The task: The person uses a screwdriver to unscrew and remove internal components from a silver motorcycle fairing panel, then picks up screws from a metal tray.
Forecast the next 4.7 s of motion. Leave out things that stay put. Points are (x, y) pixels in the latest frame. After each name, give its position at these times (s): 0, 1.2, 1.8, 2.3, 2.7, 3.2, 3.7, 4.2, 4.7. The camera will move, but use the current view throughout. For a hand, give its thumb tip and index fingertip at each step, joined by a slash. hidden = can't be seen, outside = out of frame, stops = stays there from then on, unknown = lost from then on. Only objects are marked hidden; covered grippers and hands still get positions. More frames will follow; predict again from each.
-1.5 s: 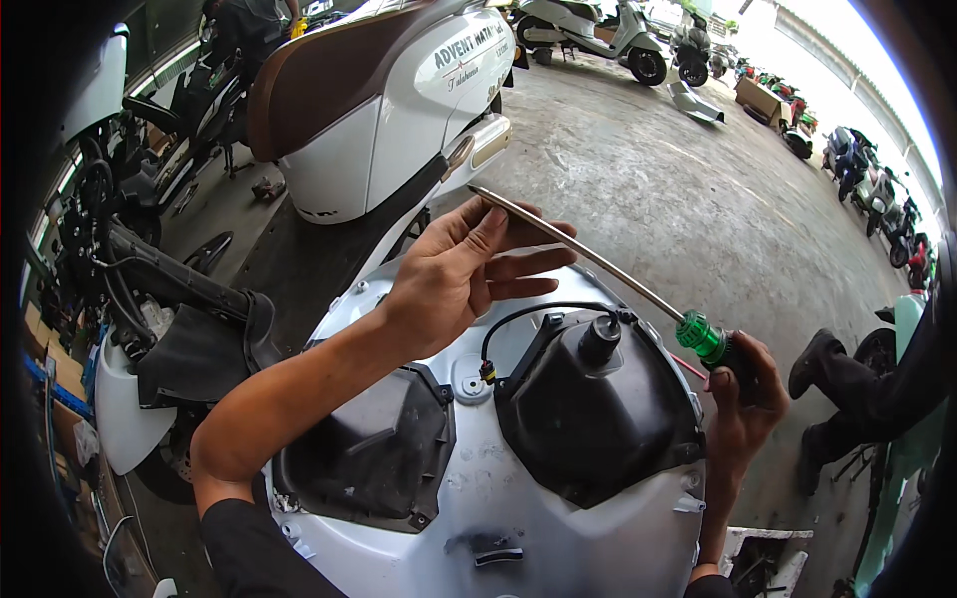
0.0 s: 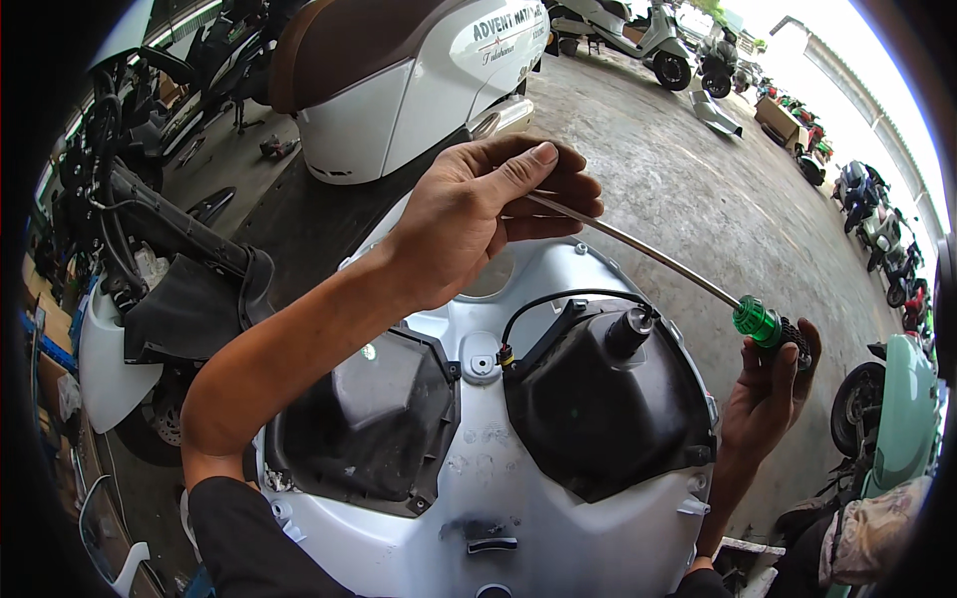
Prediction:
green and black screwdriver: (736, 305) (708, 250) (590, 245) (548, 318) (547, 317) (530, 307) (502, 305) (423, 198) (682, 225)
silver fairing panel with black compartments: (483, 411) (480, 404) (516, 418) (510, 426) (520, 433) (524, 423) (512, 419) stops
left hand: (540, 142)/(578, 166) (540, 223)/(522, 268) (409, 235)/(397, 276) (388, 266)/(390, 274) (392, 245)/(384, 250) (412, 241)/(399, 240) (379, 233)/(377, 236) (239, 152)/(225, 171) outside
right hand: (795, 352)/(805, 316) (694, 274)/(624, 281) (724, 400)/(682, 330) (632, 518)/(614, 437) (605, 483)/(581, 418) (625, 481)/(605, 427) (590, 469)/(597, 430) (685, 328)/(686, 227) (667, 286)/(681, 229)

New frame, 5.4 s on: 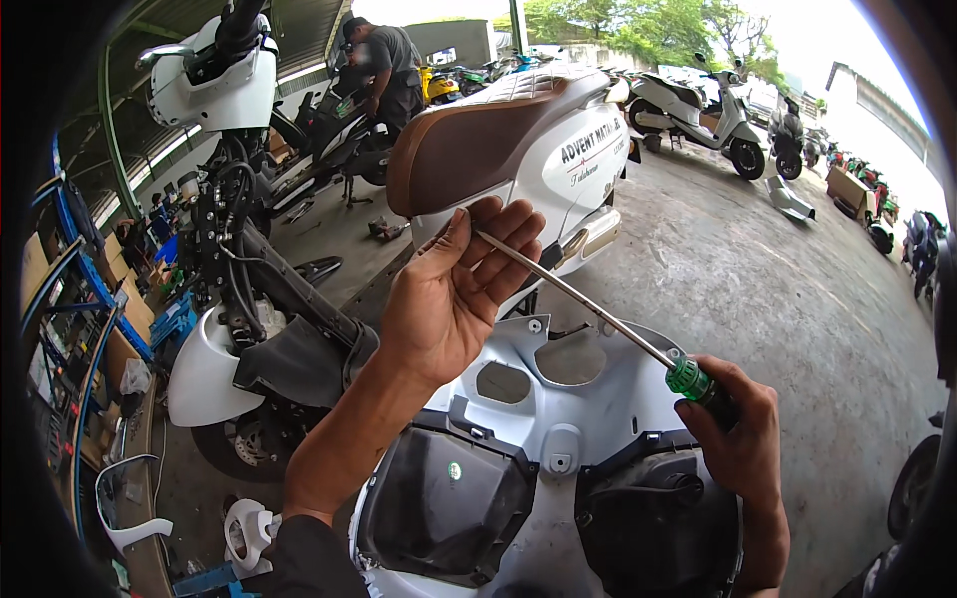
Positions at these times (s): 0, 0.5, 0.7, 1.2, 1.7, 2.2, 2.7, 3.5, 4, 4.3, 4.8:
green and black screwdriver: (667, 363) (678, 379) (780, 354) (701, 448) (637, 436) (600, 429) (590, 433) (571, 444) (578, 436) (606, 436) (605, 436)
left hand: (447, 212)/(493, 203) (438, 206)/(487, 189) (495, 268)/(533, 256) (580, 458)/(589, 461) (586, 463)/(588, 464) (585, 460)/(595, 460) (574, 469)/(597, 457) (568, 471)/(608, 419) (582, 470)/(621, 395) stops
right hand: (680, 407)/(693, 361) (710, 445)/(754, 382) (863, 394)/(878, 347) (761, 478)/(822, 301) (614, 482)/(659, 303) (562, 459)/(611, 287) (573, 443)/(626, 284) (597, 431)/(640, 280) (609, 422)/(649, 269) (652, 422)/(693, 284) (657, 417)/(698, 287)

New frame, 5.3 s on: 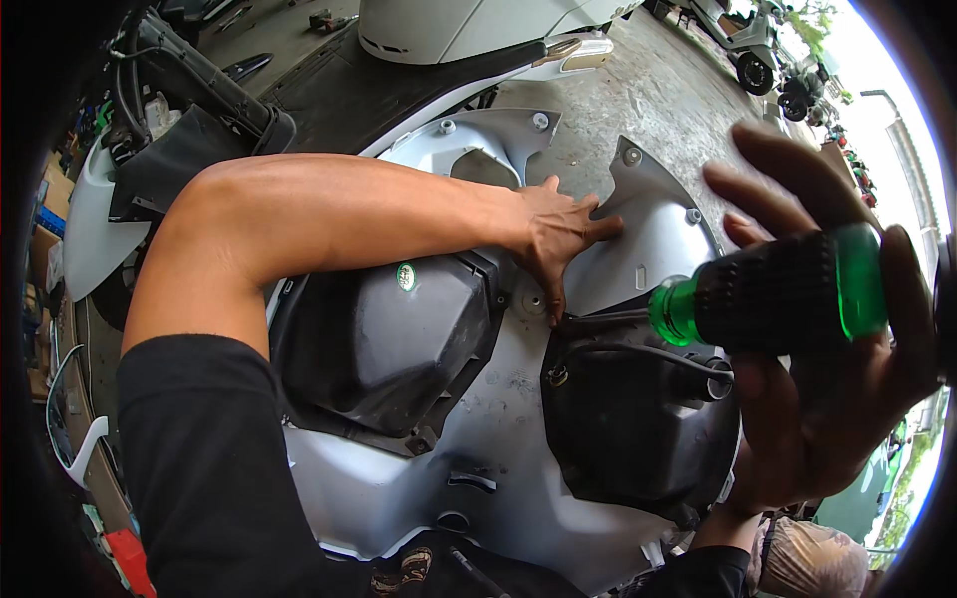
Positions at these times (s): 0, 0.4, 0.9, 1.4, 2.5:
green and black screwdriver: (665, 312) (566, 242) (559, 163) (618, 198) (840, 284)
silver fairing panel with black compartments: (520, 345) (517, 342) (516, 353) (515, 340) (593, 360)
left hand: (548, 308)/(619, 229) (548, 317)/(611, 235) (532, 329)/(590, 250) (536, 321)/(577, 250) (648, 242)/(638, 251)
right hand: (731, 261)/(819, 85) (607, 201)/(640, 16) (568, 218)/(584, 89) (603, 205)/(629, 69) (886, 318)/(913, 306)

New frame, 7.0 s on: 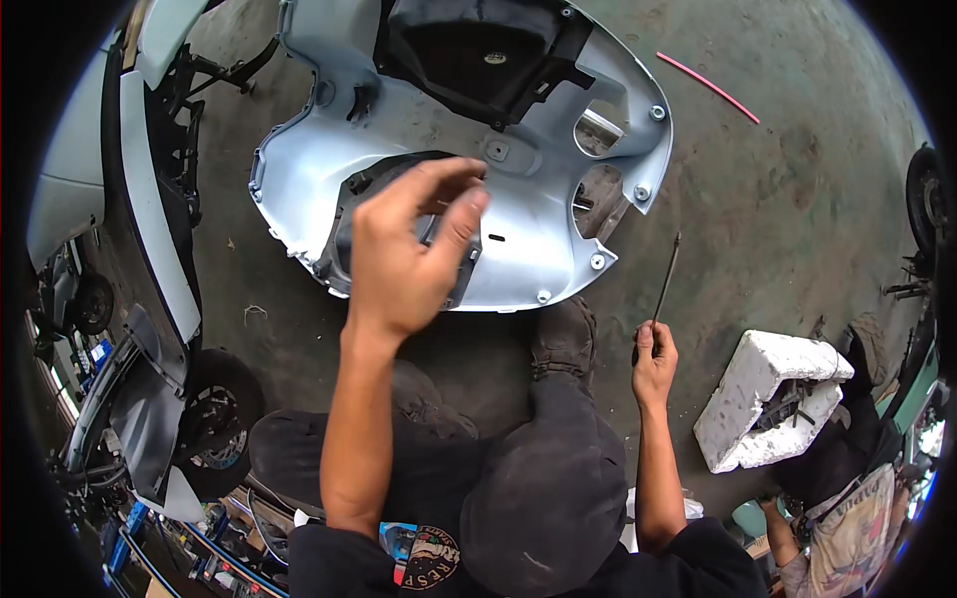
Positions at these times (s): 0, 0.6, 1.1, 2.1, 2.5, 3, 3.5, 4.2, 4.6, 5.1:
green and black screwdriver: (655, 318) (635, 325) (635, 325) (635, 325) (635, 325) (635, 325) (635, 325) (656, 328) (612, 308) (561, 274)
left hand: (494, 201)/(482, 169) (475, 203)/(454, 149) (474, 189)/(452, 146) (474, 188)/(440, 113) (474, 184)/(441, 113) (458, 169)/(439, 109) (460, 170)/(438, 115) (466, 159)/(453, 101) (471, 156)/(450, 102) (448, 169)/(449, 102)
right hand: (641, 326)/(637, 331) (624, 220)/(637, 203) (584, 145)/(592, 144) (586, 159)/(597, 148) (591, 152)/(594, 149) (587, 154)/(592, 146) (594, 199)/(593, 171) (642, 350)/(667, 338) (634, 347)/(649, 309) (601, 314)/(594, 271)

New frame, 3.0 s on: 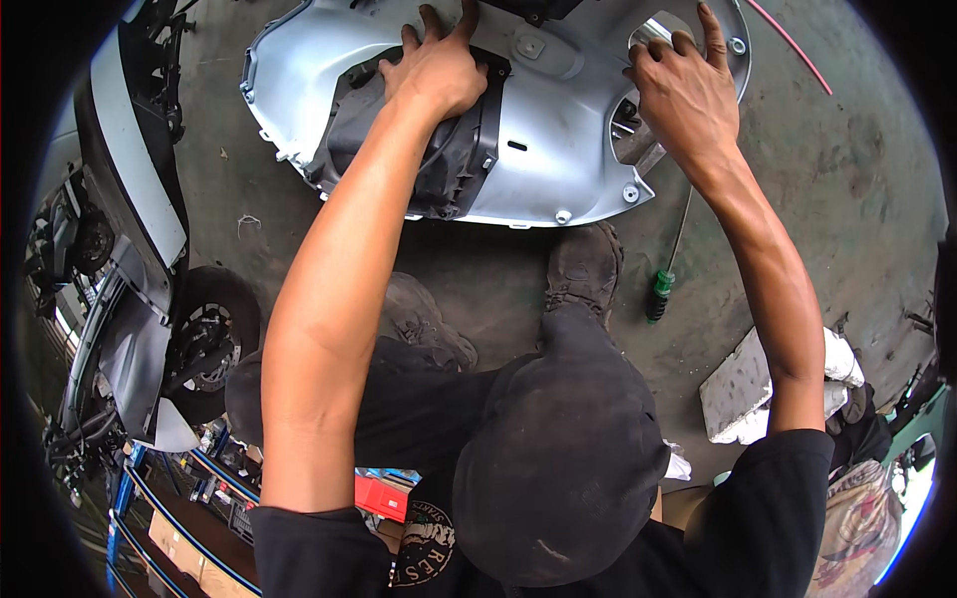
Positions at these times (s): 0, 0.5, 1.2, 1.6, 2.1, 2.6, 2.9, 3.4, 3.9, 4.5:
green and black screwdriver: (668, 269) (668, 269) (687, 277) (660, 253) (605, 199) (514, 181) (415, 157) (396, 139) (364, 156) (364, 128)
left hand: (485, 63)/outside (487, 64)/(465, 2) (496, 52)/outside (502, 49)/outside (473, 62)/outside (481, 58)/outside (486, 57)/outside (483, 44)/(461, 5) (468, 37)/(459, 12) (450, 52)/(462, 4)
right hand: (646, 67)/(653, 60) (652, 118)/(656, 84) (667, 296)/(696, 290) (672, 301)/(700, 262) (642, 255)/(645, 203) (590, 250)/(549, 184) (393, 259)/(333, 236) (329, 282)/(253, 266) (310, 285)/(257, 263) (295, 270)/(246, 240)

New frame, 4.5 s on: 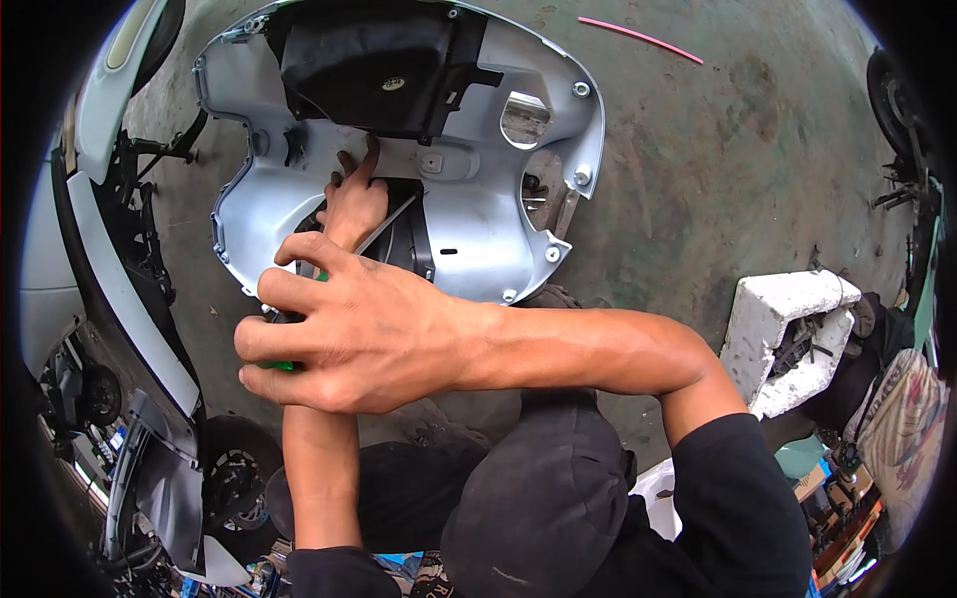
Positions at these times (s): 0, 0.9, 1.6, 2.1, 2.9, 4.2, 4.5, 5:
green and black screwdriver: (325, 275) (272, 325) (246, 396) (250, 389) (263, 384) (264, 367) (297, 324) (286, 335)
silver fairing panel with black compartments: (393, 158) (368, 151) (375, 139) (384, 138) (386, 126) (396, 126) (398, 121) (385, 130)
left hand: (376, 183)/(373, 137) (395, 175)/(381, 141) (387, 122)/(393, 106) (390, 113)/(400, 100) (405, 99)/(414, 93) (406, 103)/(414, 97) (408, 98)/(417, 93) (394, 103)/(405, 95)
right hand: (302, 391)/(262, 373) (323, 323)/(288, 313) (350, 313)/(320, 308) (325, 288)/(313, 272) (347, 291)/(321, 288) (342, 265)/(330, 231) (367, 201)/(390, 168) (378, 247)/(391, 211)

